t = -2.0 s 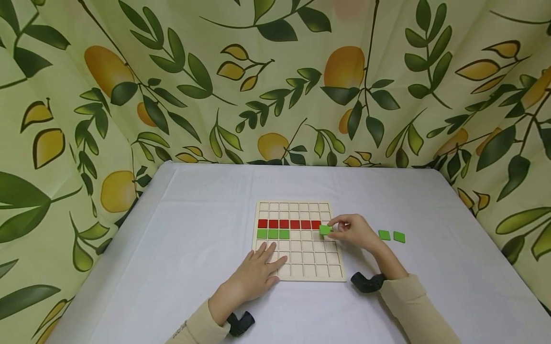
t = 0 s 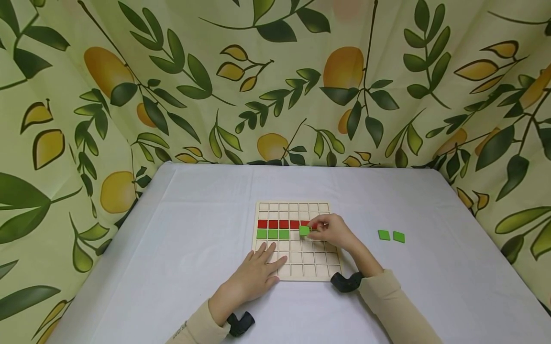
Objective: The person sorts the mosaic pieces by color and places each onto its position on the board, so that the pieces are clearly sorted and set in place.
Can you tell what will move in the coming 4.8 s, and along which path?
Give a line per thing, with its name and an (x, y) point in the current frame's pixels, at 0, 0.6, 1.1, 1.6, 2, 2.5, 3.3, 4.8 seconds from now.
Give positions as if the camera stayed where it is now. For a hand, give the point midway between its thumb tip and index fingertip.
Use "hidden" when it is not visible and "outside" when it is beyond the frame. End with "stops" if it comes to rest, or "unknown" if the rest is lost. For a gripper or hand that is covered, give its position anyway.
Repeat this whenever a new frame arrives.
right hand: (311, 235) (307, 235) (305, 236) (303, 237) (301, 237) (301, 237) (304, 238) (330, 245)

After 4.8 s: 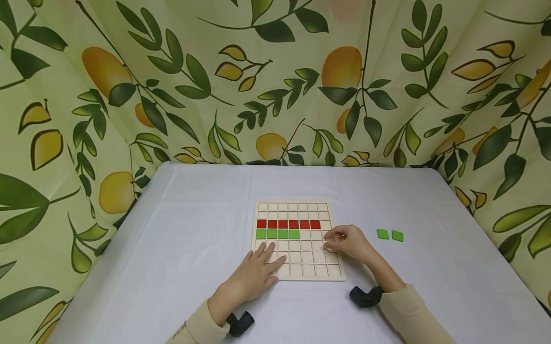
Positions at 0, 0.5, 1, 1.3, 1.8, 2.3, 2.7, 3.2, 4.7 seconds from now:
right hand: (329, 245) (341, 243) (355, 240) (362, 238) (370, 236) (382, 234) (391, 235) (400, 235) (408, 240)

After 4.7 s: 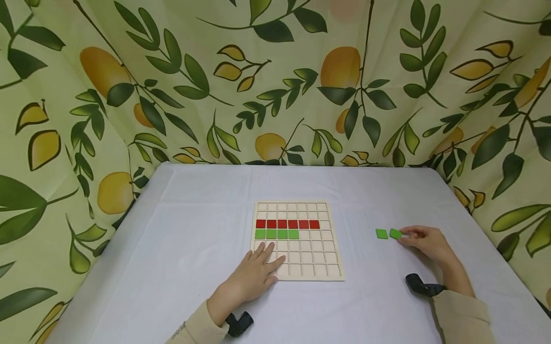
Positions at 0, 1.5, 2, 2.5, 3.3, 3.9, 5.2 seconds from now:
green square mosaic tile: (395, 234) (378, 228) (367, 230) (360, 230) (350, 231) (345, 232) (333, 234)
right hand: (407, 239) (386, 232) (376, 233) (368, 233) (358, 235) (352, 235) (340, 237)

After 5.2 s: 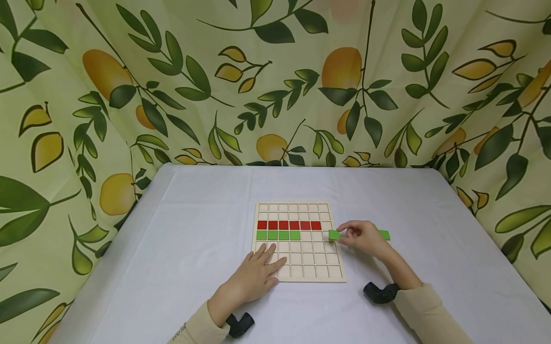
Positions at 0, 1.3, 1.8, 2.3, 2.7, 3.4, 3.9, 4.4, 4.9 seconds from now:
green square mosaic tile: (334, 235) (320, 236) (316, 235) (311, 235) (309, 235) stops
right hand: (342, 239) (328, 240) (323, 240) (318, 240) stops

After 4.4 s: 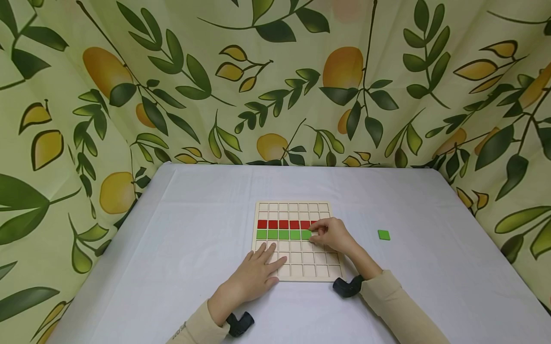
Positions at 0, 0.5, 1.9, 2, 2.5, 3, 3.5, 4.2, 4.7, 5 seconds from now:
right hand: (313, 237) (317, 238) (349, 237) (352, 236) (361, 235) (373, 233) (382, 233) (393, 238) stops

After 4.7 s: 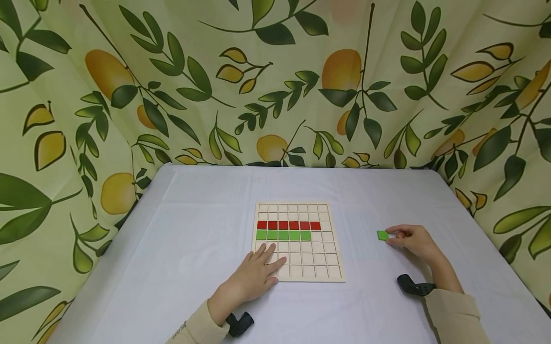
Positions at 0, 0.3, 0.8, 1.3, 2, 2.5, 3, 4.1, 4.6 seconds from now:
green square mosaic tile: (383, 235) (383, 235) (380, 234) (375, 231) (363, 232) (357, 232) (351, 233) (340, 232) (336, 233)
right hand: (393, 240) (393, 240) (390, 239) (384, 234) (372, 235) (365, 236) (359, 237) (348, 236) (343, 237)

